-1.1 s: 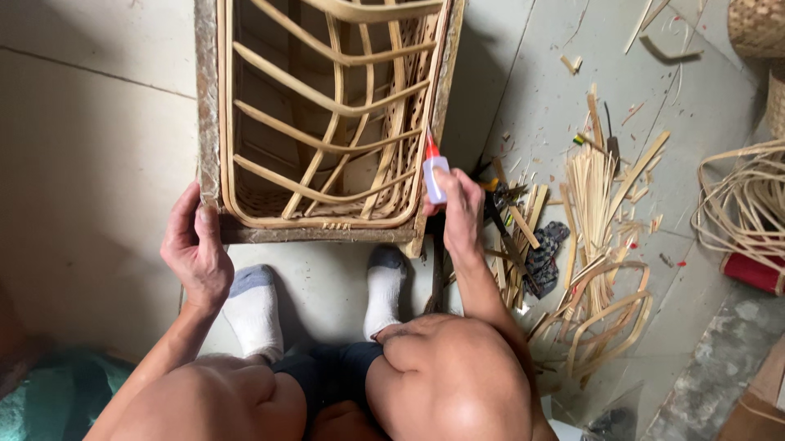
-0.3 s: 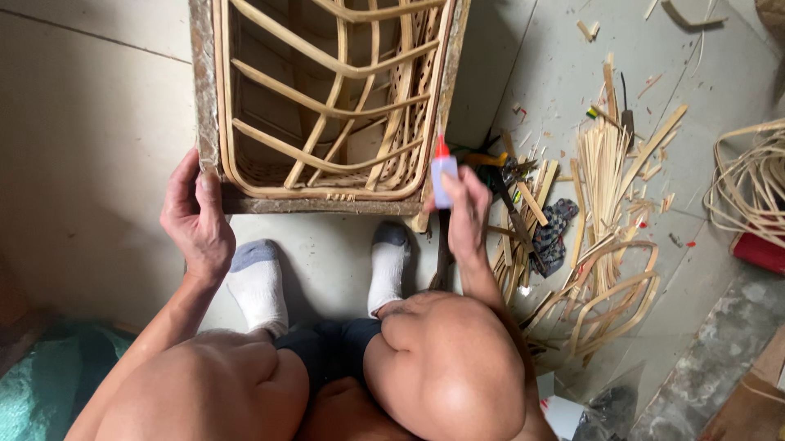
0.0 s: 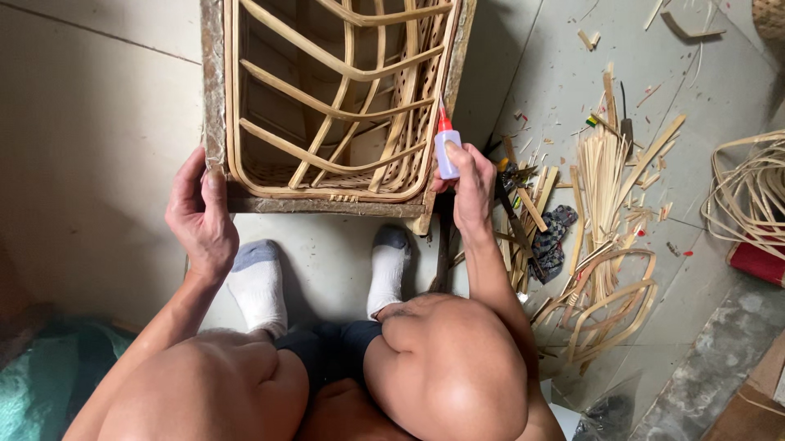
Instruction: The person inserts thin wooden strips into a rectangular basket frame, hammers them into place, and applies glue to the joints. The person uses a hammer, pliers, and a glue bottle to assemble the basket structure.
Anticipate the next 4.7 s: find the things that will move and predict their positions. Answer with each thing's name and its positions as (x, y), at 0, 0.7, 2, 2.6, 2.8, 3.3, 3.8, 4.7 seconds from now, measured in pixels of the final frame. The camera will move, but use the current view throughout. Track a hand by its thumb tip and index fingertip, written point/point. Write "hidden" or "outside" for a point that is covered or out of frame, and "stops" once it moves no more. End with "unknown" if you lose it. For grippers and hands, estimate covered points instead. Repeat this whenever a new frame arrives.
small glue bottle with red nozzle: (448, 149) (433, 229) (432, 209) (405, 210) (385, 206) (352, 205) (318, 187) (248, 109)
left hand: (213, 175)/(202, 150) (225, 174)/(206, 146) (273, 195)/(216, 130) (269, 196)/(211, 131) (267, 198)/(208, 134) (260, 206)/(211, 139) (253, 210)/(208, 141) (247, 204)/(214, 144)
right hand: (454, 152)/(440, 158) (438, 228)/(427, 223) (431, 220)/(439, 192) (406, 222)/(409, 196) (390, 220)/(390, 193) (360, 218)/(356, 191) (328, 202)/(318, 171) (268, 95)/(241, 86)

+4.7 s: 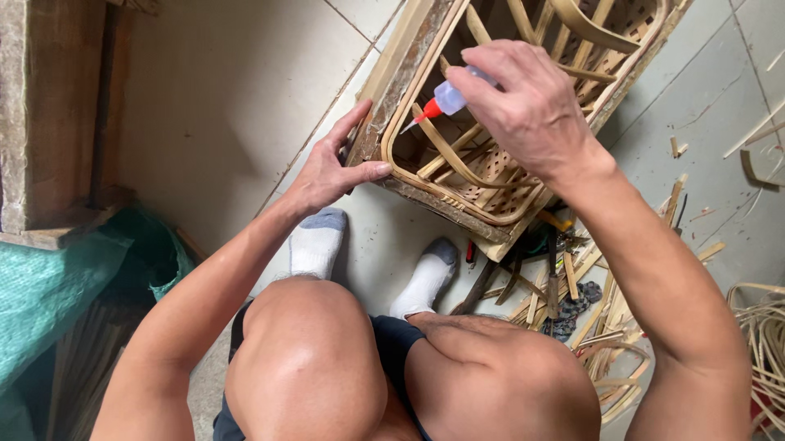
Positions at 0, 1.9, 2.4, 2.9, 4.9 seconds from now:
small glue bottle with red nozzle: (453, 96) outside hidden hidden hidden
right hand: (476, 92)/(463, 75) outside unknown

